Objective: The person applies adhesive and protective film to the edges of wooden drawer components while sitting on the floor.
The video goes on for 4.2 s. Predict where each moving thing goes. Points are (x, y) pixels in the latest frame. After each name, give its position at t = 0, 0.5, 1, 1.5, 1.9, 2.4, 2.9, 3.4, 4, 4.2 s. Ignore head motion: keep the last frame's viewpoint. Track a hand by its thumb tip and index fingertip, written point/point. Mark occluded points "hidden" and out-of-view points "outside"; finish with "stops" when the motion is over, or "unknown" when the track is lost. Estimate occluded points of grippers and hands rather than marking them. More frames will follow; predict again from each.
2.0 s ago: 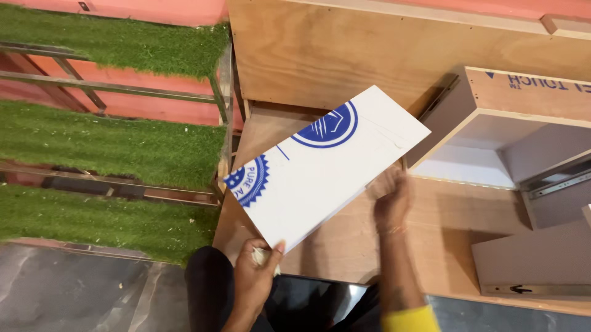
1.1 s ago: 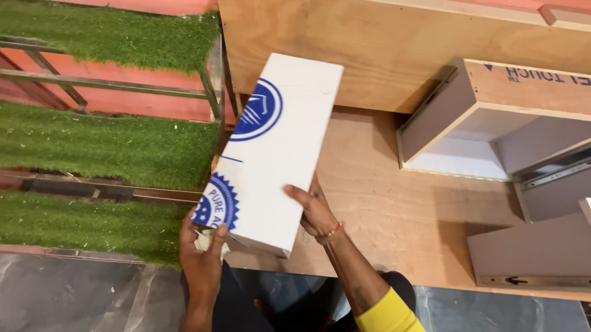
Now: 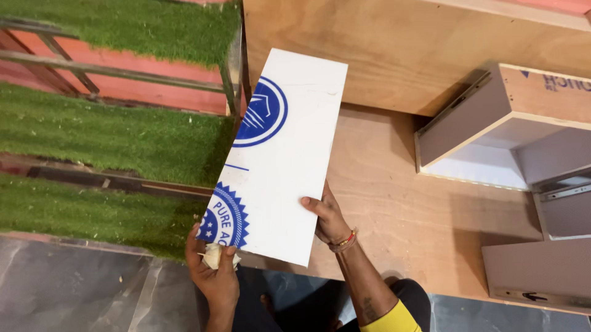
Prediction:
drawer with white front and blue shield logo: (277, 159) (270, 166) (305, 144) (340, 104) (345, 95) (348, 86) (352, 84) (349, 85) (335, 84) (333, 100)
drawer with taped white front and blue FILM WITHIN stripe: (513, 127) (513, 127) (513, 127) (513, 127) (513, 127) (513, 127) (513, 127) (493, 74) (492, 107) (510, 137)
crumpled wad of masking tape: (217, 256) (240, 265) (244, 221) (268, 170) hidden hidden hidden hidden hidden hidden
left hand: (230, 244)/(199, 226) (264, 259)/(210, 241) (262, 220)/(227, 198) (263, 141)/(269, 146) (258, 109)/(259, 110) (257, 94)/(261, 111) (369, 64)/(363, 63) (368, 72)/(359, 72) (360, 64)/(354, 61) (335, 118)/(334, 114)
right hand: (303, 200)/(306, 170) (300, 176)/(296, 158) (320, 159)/(329, 135) (333, 121)/(341, 107) (336, 99)/(343, 93) (335, 92)/(338, 90) (439, 156)/(440, 158) (470, 128)/(479, 128) (438, 191)/(443, 189) (437, 215)/(443, 211)

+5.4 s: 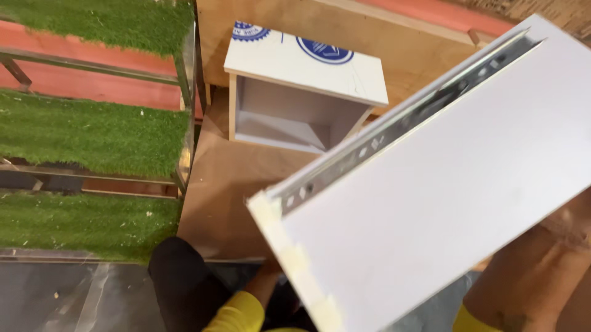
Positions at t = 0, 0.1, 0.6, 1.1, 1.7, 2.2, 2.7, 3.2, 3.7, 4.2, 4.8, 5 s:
drawer with taped white front and blue FILM WITHIN stripe: (443, 184) (436, 173) (311, 149) (293, 175) (331, 181) (337, 190) (353, 191) stops
crumpled wad of masking tape: hidden hidden (163, 173) (188, 163) (218, 152) (256, 164) (299, 178) (359, 186) stops
left hand: (297, 235)/(302, 244) (284, 228)/(288, 238) (190, 161)/(170, 174) (188, 168)/(152, 168) (250, 162)/(218, 153) (271, 163)/(239, 149) (308, 169)/(313, 152) (366, 184)/(372, 174) (370, 184)/(376, 177) (373, 184)/(377, 178) (379, 187)/(380, 178) (379, 182)/(380, 177)
right hand: (583, 159)/(570, 140) (578, 166)/(567, 145) (427, 187)/(426, 183) (380, 209)/(377, 205) (375, 218)/(378, 218) (381, 233)/(370, 226) (442, 252)/(463, 235) (418, 235)/(433, 221) (419, 233)/(433, 220) (424, 234)/(434, 228) (427, 235)/(431, 235) (427, 236)/(428, 239)

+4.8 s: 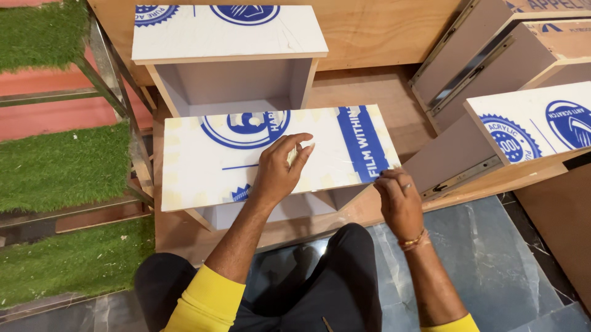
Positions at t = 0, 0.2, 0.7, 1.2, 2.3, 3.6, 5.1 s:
crumpled wad of masking tape: (297, 151) (293, 153) (306, 173) (319, 192) hidden hidden (281, 162)
left hand: (310, 148)/(310, 139) (306, 144)/(308, 138) (305, 144)/(313, 146) (338, 192)/(327, 189) (276, 134)/(281, 158) (286, 139)/(280, 157) (284, 138)/(285, 156)
right hand: (377, 183)/(380, 182) (378, 183)/(379, 187) (348, 203)/(347, 200) (377, 195)/(356, 185) (349, 185)/(360, 168) (348, 201)/(348, 193) (326, 187)/(335, 171)

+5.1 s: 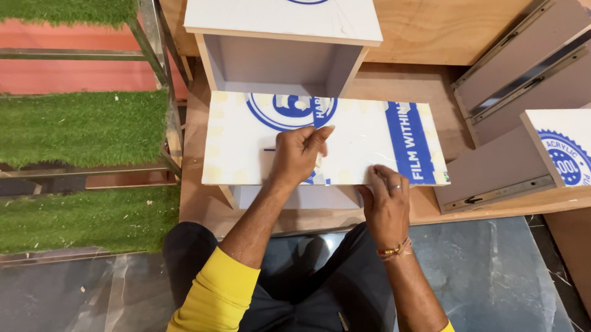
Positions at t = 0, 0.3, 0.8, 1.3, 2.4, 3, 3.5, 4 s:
crumpled wad of masking tape: (319, 155) (317, 145) (313, 129) (315, 130) (311, 140) (309, 148) (314, 131) (315, 177)
left hand: (327, 130)/(323, 149) (317, 127)/(310, 144) (318, 128)/(312, 108) (328, 141)/(336, 118) (332, 134)/(322, 129) (323, 127)/(324, 138) (326, 136)/(321, 126) (333, 178)/(334, 163)
right hand: (361, 185)/(373, 171) (360, 186)/(371, 175) (364, 192)/(367, 194) (315, 243)/(310, 217) (336, 186)/(343, 173) (344, 189)/(352, 178) (335, 204)/(334, 194) (330, 202)/(324, 184)

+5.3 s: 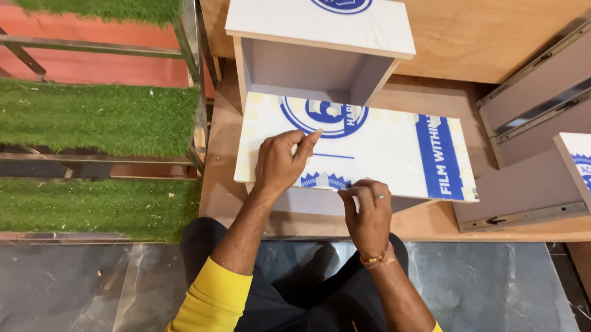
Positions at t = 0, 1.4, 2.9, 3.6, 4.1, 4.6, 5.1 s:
drawer with taped white front and blue FILM WITHIN stripe: (354, 152) (354, 152) (354, 152) (354, 152) (354, 152) (349, 152) (394, 148)
crumpled wad of masking tape: hidden (300, 148) (296, 151) (301, 143) (262, 138) (230, 135) (285, 153)
left hand: (319, 134)/(306, 154) (310, 127)/(308, 146) (300, 124)/(303, 149) (302, 130)/(308, 140) (291, 157)/(295, 151) (247, 130)/(238, 122) (298, 147)/(287, 136)
right hand: (341, 190)/(347, 185) (319, 187)/(327, 168) (320, 186)/(325, 180) (299, 244)/(299, 217) (371, 204)/(377, 180) (422, 193)/(435, 180) (477, 165)/(483, 157)

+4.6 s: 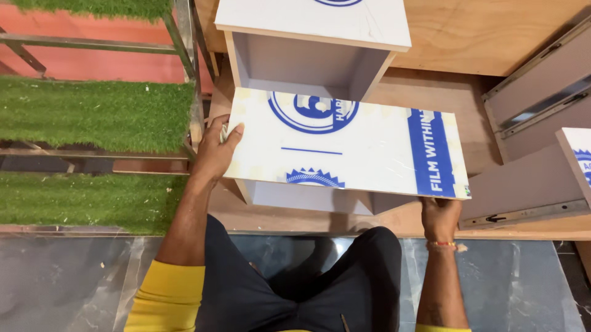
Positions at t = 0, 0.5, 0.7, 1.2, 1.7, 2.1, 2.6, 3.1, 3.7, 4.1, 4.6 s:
drawer with taped white front and blue FILM WITHIN stripe: (344, 149) (391, 146) (401, 143) stops
crumpled wad of masking tape: (224, 133) (280, 151) (295, 146) (325, 128) (331, 133) (331, 131) (331, 133) (328, 132) (328, 129) (328, 128) (334, 130)
left hand: (242, 128)/(233, 120) (293, 145)/(282, 134) (307, 140)/(292, 129) (342, 120)/(335, 118) (345, 125)/(338, 125) (345, 125)/(337, 124) (345, 125)/(337, 126) (344, 128)/(339, 119) (343, 124)/(348, 115) (344, 121)/(335, 100) (342, 121)/(339, 100)
right hand: (420, 191)/(433, 178) (477, 163)/(483, 154) (484, 181)/(501, 170) (355, 183)/(363, 167) (356, 184)/(366, 168) (363, 176)/(368, 166) (365, 186)/(369, 171) (317, 245)/(316, 224) (334, 182)/(365, 148) (333, 187)/(344, 170) (335, 187)/(345, 170)

